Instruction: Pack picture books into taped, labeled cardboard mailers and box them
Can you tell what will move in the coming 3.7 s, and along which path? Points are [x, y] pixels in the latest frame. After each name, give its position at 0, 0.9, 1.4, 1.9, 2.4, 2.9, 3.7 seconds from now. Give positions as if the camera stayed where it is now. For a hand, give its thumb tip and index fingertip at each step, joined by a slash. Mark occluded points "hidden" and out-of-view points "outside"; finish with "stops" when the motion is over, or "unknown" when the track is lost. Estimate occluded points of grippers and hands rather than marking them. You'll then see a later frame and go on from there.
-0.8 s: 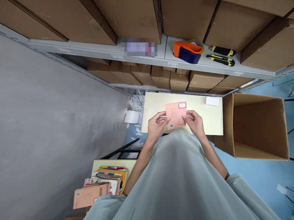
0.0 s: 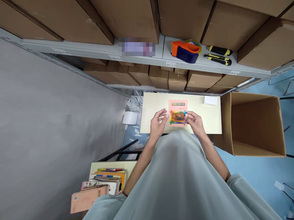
small pink picture book: [178, 113] [180, 120] [176, 116] [177, 118] [176, 119] [171, 115] [176, 111]
left hand: [169, 115]/[166, 111] [171, 121]/[172, 122] [169, 116]/[167, 115] [167, 118]/[168, 116] [166, 115]/[167, 116] [169, 117]/[165, 117] [170, 116]/[168, 114]
right hand: [183, 116]/[182, 114] [187, 118]/[185, 118] [184, 118]/[183, 114] [187, 116]/[182, 120] [187, 114]/[182, 118] [176, 117]/[177, 114] [180, 115]/[179, 114]

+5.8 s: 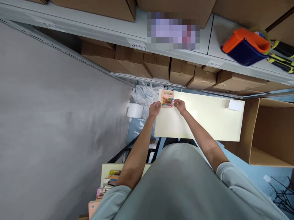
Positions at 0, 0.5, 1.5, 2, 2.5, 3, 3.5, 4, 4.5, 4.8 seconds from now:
small pink picture book: [167, 99] [167, 98] [167, 98] [167, 98] [167, 98] [167, 98] [167, 98] [167, 99] [198, 120] [212, 128]
translucent white foam wrap sheet: [174, 120] [176, 121] [198, 126] [202, 126] [203, 125] [197, 125] stops
left hand: [160, 104]/[161, 102] [156, 123]/[156, 122] [176, 128]/[175, 129] [186, 127]/[184, 124] [186, 128]/[185, 125] [186, 129]/[186, 126] [165, 110]/[164, 107] [161, 103]/[161, 101] [195, 125]/[193, 123] [207, 131]/[207, 131]
right hand: [171, 102]/[172, 100] [195, 122]/[197, 123] [217, 128]/[217, 128] [220, 127]/[218, 126] [220, 127]/[218, 127] [221, 124]/[218, 123] [183, 112]/[179, 108] [171, 110]/[168, 106] [203, 121]/[202, 118] [219, 129]/[217, 128]

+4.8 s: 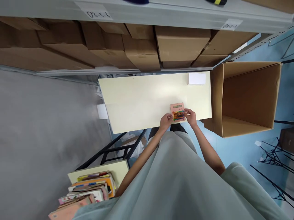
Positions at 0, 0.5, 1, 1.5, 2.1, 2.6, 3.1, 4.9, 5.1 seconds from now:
small pink picture book: [178, 112] [180, 110] [179, 109] [179, 109] [179, 109] [179, 107] [169, 109] stops
translucent white foam wrap sheet: [154, 114] [154, 114] [154, 114] [154, 114] [157, 113] [158, 114] [153, 113] [171, 110] [169, 109]
left hand: [172, 117]/[172, 117] [174, 113]/[175, 113] [174, 114]/[174, 111] [174, 115]/[174, 110] [173, 115]/[174, 110] [183, 110]/[182, 108] [163, 110]/[165, 111] [170, 110]/[170, 112] [165, 111]/[165, 111]
right hand: [183, 112]/[183, 111] [187, 110]/[185, 109] [187, 109]/[186, 110] [189, 109]/[188, 109] [183, 110]/[184, 110] [181, 114]/[180, 111] [176, 112]/[175, 108] [174, 114]/[171, 111] [177, 110]/[176, 107]

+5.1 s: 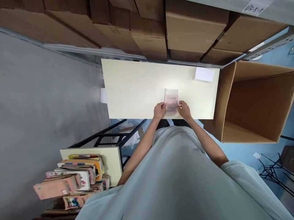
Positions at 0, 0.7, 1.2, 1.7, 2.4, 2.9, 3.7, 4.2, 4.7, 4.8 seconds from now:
small pink picture book: [171, 103] [172, 104] [189, 105] [181, 104] [177, 105] [188, 105] [176, 102] [175, 105] stops
translucent white foam wrap sheet: [169, 103] [168, 103] [185, 105] [179, 103] [176, 104] [186, 104] [175, 102] [174, 105] stops
left hand: [165, 104]/[165, 104] [165, 106]/[165, 104] [186, 109]/[187, 106] [176, 107]/[177, 106] [171, 105]/[172, 102] [188, 108]/[187, 105] [168, 108]/[170, 104] [167, 44]/[175, 35] outside outside
right hand: [177, 105]/[177, 102] [173, 107]/[173, 109] [190, 107]/[195, 111] [186, 107]/[183, 104] [178, 107]/[179, 107] [190, 108]/[190, 108] [170, 112]/[169, 107] [188, 44]/[189, 32] outside outside

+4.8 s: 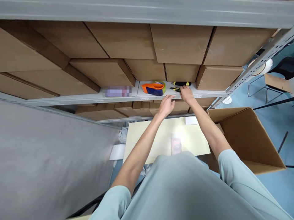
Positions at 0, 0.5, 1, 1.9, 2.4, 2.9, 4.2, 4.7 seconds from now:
black and yellow utility knife: [179, 90] [180, 121] [171, 142] [170, 143] [171, 154] [172, 167] [180, 88] [180, 90]
left hand: [173, 102]/[176, 98] [164, 128]/[167, 126] [167, 137]/[166, 140] [169, 137]/[165, 137] unknown
right hand: [181, 93]/[180, 90] [180, 125]/[181, 120] [171, 144]/[173, 139] [171, 148]/[171, 142] [170, 161]/[171, 152] [173, 174]/[172, 165] [180, 91]/[177, 89] [183, 130]/[181, 129]

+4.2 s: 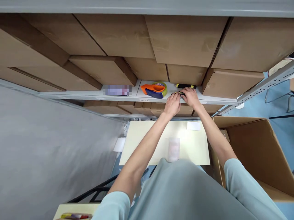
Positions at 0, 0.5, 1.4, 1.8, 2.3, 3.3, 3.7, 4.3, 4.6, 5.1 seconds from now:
small pink picture book: [174, 150] [174, 150] [180, 148] [171, 149] [145, 154] [147, 149] [148, 151] [140, 148] [135, 141] [134, 132]
translucent white foam wrap sheet: [174, 150] [174, 150] [180, 148] [171, 149] [146, 153] [148, 149] [148, 151] [140, 148] [135, 141] [134, 132]
left hand: [179, 104]/[182, 94] [168, 146]/[169, 141] [174, 149]/[172, 148] [165, 146]/[164, 147] [141, 154]/[145, 151] [145, 151]/[144, 149] [143, 154]/[145, 152] [135, 153]/[138, 149] [130, 147]/[132, 142] [130, 137]/[131, 134]
right hand: [182, 95]/[180, 92] [183, 137]/[181, 135] [180, 148]/[182, 148] [170, 149]/[173, 148] [145, 154]/[151, 151] [148, 153]/[152, 153] [151, 155]/[156, 150] [142, 149]/[148, 144] [138, 142]/[142, 138] [138, 134]/[140, 130]

